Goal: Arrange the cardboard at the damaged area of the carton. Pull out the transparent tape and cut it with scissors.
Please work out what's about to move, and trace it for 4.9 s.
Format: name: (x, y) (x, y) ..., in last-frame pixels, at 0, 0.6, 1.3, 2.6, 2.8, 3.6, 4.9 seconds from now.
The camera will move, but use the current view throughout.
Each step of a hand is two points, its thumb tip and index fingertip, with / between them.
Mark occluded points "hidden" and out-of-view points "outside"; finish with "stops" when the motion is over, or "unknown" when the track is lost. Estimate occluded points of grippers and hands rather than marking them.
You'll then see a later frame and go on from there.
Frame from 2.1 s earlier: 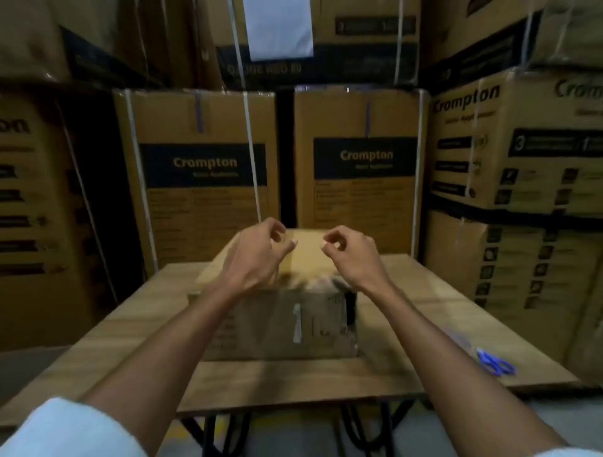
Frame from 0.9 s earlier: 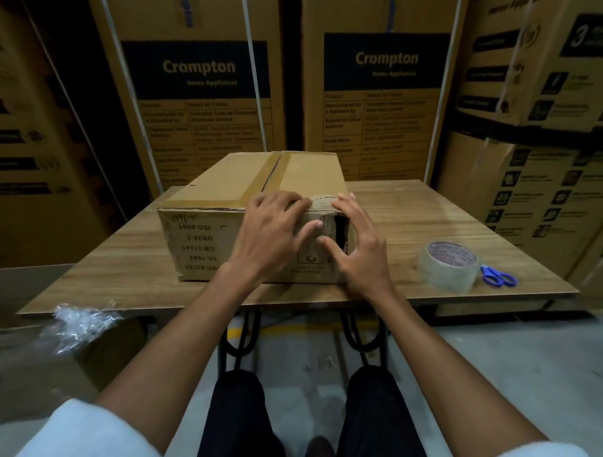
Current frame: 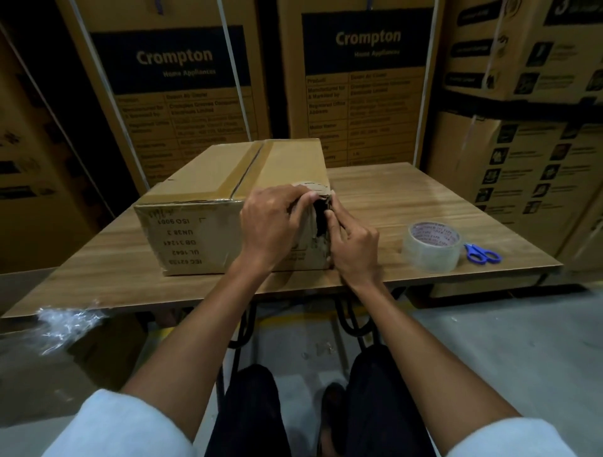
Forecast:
roll of clear tape: (432, 246) (432, 246) (432, 246) (426, 244) (417, 240) (405, 240) (398, 252)
left hand: (310, 189)/(308, 187) (308, 227)/(302, 188) (306, 239)/(288, 193) (365, 237)/(372, 219) (390, 247)/(368, 207) (380, 249)/(376, 231) (341, 241)/(343, 242)
right hand: (330, 214)/(336, 192) (323, 235)/(334, 205) (316, 248)/(319, 227) (431, 259)/(425, 243) (430, 255)/(424, 240) (413, 257)/(405, 240) (390, 257)/(403, 256)

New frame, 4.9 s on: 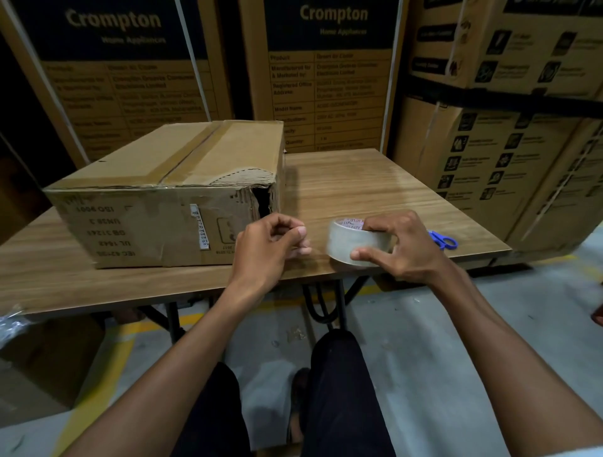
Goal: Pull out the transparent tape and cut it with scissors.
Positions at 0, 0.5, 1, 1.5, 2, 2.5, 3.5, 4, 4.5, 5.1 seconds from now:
roll of clear tape: (359, 241) (357, 242) (358, 243) (364, 239) (369, 242) (372, 243) (370, 248) stops
blue-handled scissors: (439, 239) (439, 239) (439, 239) (439, 239) (439, 239) (439, 239) (431, 241) (433, 284) (338, 332) (337, 306)
strip of clear tape: (318, 241) (305, 245) (306, 250) (300, 259) (307, 267) (308, 268) (306, 284) (300, 287) (296, 290) (294, 289)
left hand: (301, 231)/(302, 232) (274, 230)/(276, 228) (274, 249)/(270, 241) (261, 253)/(257, 245) (266, 266)/(261, 259) (263, 269)/(260, 266) (272, 294)/(265, 281) (269, 294)/(260, 281) (270, 306)/(260, 294) (269, 305)/(258, 293)
right hand: (350, 247)/(364, 245) (354, 246)/(367, 245) (346, 248)/(352, 239) (341, 243)/(351, 233) (349, 251)/(370, 250) (356, 259)/(366, 246) (448, 243)/(453, 245) (426, 307)/(421, 294) (336, 340)/(326, 353) (330, 321)/(330, 328)

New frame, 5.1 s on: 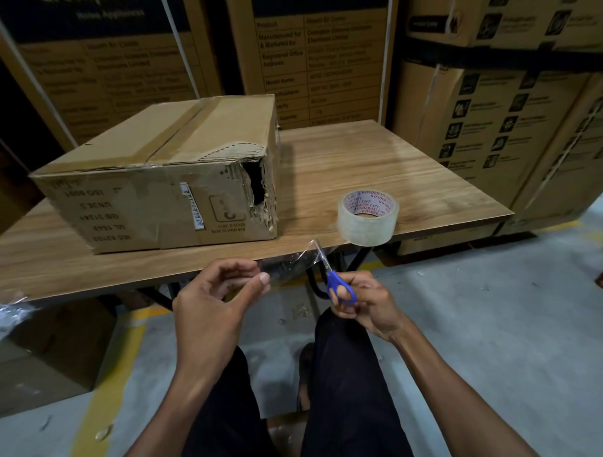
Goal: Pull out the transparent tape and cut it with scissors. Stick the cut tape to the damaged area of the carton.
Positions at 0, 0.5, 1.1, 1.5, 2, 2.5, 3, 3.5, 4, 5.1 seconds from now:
blue-handled scissors: (333, 276) (332, 269) (328, 276) (328, 289) (407, 177) (390, 193) stops
strip of clear tape: (291, 263) (291, 266) (285, 274) (286, 278) (282, 277) (277, 271) (253, 268) (261, 211) (253, 179) (249, 179)
left hand: (266, 280)/(255, 268) (262, 282)/(256, 273) (255, 288)/(249, 278) (256, 289)/(250, 281) (255, 287)/(249, 278) (251, 279)/(245, 270) (221, 265)/(217, 255) (226, 214)/(221, 204) (218, 172)/(214, 166) (216, 164)/(182, 141)
right hand: (329, 293)/(331, 301) (330, 284)/(330, 295) (323, 287)/(330, 294) (318, 309)/(334, 291) (414, 193)/(419, 192) (405, 170)/(403, 170) (281, 264)/(282, 261) (287, 192)/(286, 188) (282, 162)/(280, 156) (279, 157)/(276, 154)

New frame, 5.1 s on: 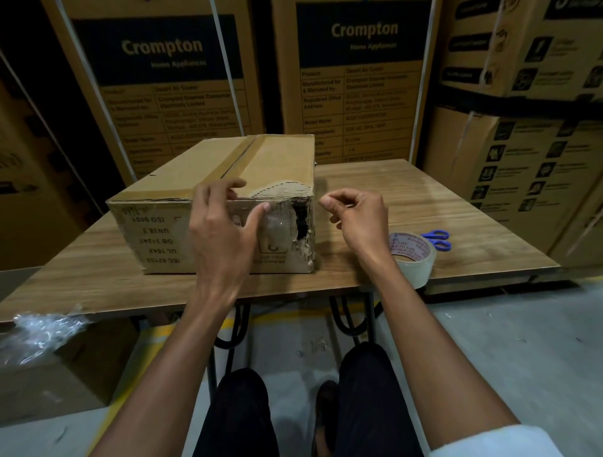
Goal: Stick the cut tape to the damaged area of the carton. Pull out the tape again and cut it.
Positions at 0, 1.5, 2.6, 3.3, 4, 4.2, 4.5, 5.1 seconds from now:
roll of clear tape: (411, 258) (411, 258) (402, 262) (401, 259) (396, 258) (391, 258) (386, 254) (395, 255)
strip of clear tape: hidden hidden hidden hidden hidden (355, 250) (344, 245) (337, 242)
left hand: (268, 202)/(240, 180) (273, 202)/(270, 194) (352, 261)/(354, 243) (355, 249)/(370, 246) (357, 243)/(360, 242) (346, 241)/(346, 239) (327, 234)/(330, 232) (304, 225)/(307, 221)
right hand: (323, 197)/(321, 194) (317, 193)/(316, 195) (404, 261)/(398, 244) (395, 265)/(391, 255) (390, 254)/(401, 256) (382, 242)/(394, 253) (378, 242)/(399, 254) (386, 249)/(408, 256)

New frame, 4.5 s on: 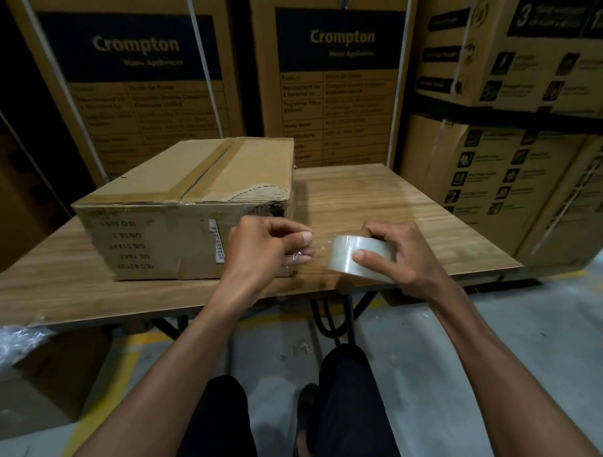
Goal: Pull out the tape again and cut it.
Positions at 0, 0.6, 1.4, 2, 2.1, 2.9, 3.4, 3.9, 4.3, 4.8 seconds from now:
roll of clear tape: (361, 257) (370, 259) (385, 262) (385, 258) (382, 264) stops
blue-handled scissors: (412, 240) (412, 240) (412, 240) (412, 240) (412, 240) (420, 250) (427, 303) (356, 331) (353, 317) (354, 314)
strip of clear tape: (321, 249) (314, 246) (314, 258) (321, 285) (321, 285) (315, 296) (316, 299) (313, 300) stops
left hand: (305, 238)/(307, 235) (281, 229)/(284, 225) (263, 243)/(265, 237) (279, 283)/(277, 269) (282, 287)/(278, 272) (284, 300)/(280, 282) (285, 301)/(281, 283) (283, 302)/(278, 285) (279, 301)/(274, 285) (277, 299)/(273, 283)
right hand: (354, 246)/(374, 257) (361, 252)/(382, 259) (368, 261)/(381, 262) (374, 273)/(379, 260) (397, 235)/(396, 236) (426, 254)/(430, 248) (405, 325)/(403, 305) (350, 341)/(342, 354) (346, 326)/(342, 342) (351, 326)/(351, 338)

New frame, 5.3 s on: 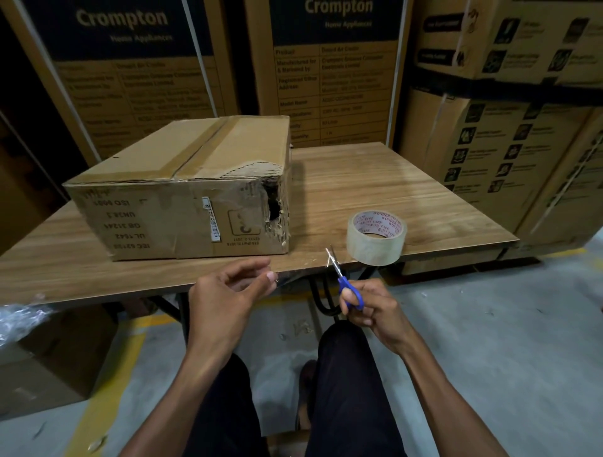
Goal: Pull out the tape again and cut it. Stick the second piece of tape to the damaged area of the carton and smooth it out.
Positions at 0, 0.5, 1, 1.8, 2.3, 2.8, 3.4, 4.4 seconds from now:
roll of clear tape: (376, 237) (376, 237) (376, 237) (376, 237) (376, 237) (376, 237) (378, 226) (383, 224)
blue-handled scissors: (344, 283) (342, 292) (341, 280) (342, 287) (371, 288) (395, 212) hidden (405, 208)
strip of clear tape: (302, 272) (302, 274) (301, 275) (288, 270) (284, 271) (276, 265) (278, 237) (276, 220)
left hand: (273, 277)/(269, 260) (266, 275)/(264, 262) (266, 280)/(264, 267) (256, 277)/(252, 264) (256, 281)/(254, 268) (262, 262)/(262, 248) (262, 236)/(263, 222) (250, 215)/(236, 199)
right hand: (339, 292)/(343, 316) (339, 304)/(341, 328) (336, 288)/(338, 313) (336, 295)/(347, 317) (361, 302)/(374, 309) (410, 215)/(407, 217) (384, 207)/(384, 197) (299, 205)/(303, 199)

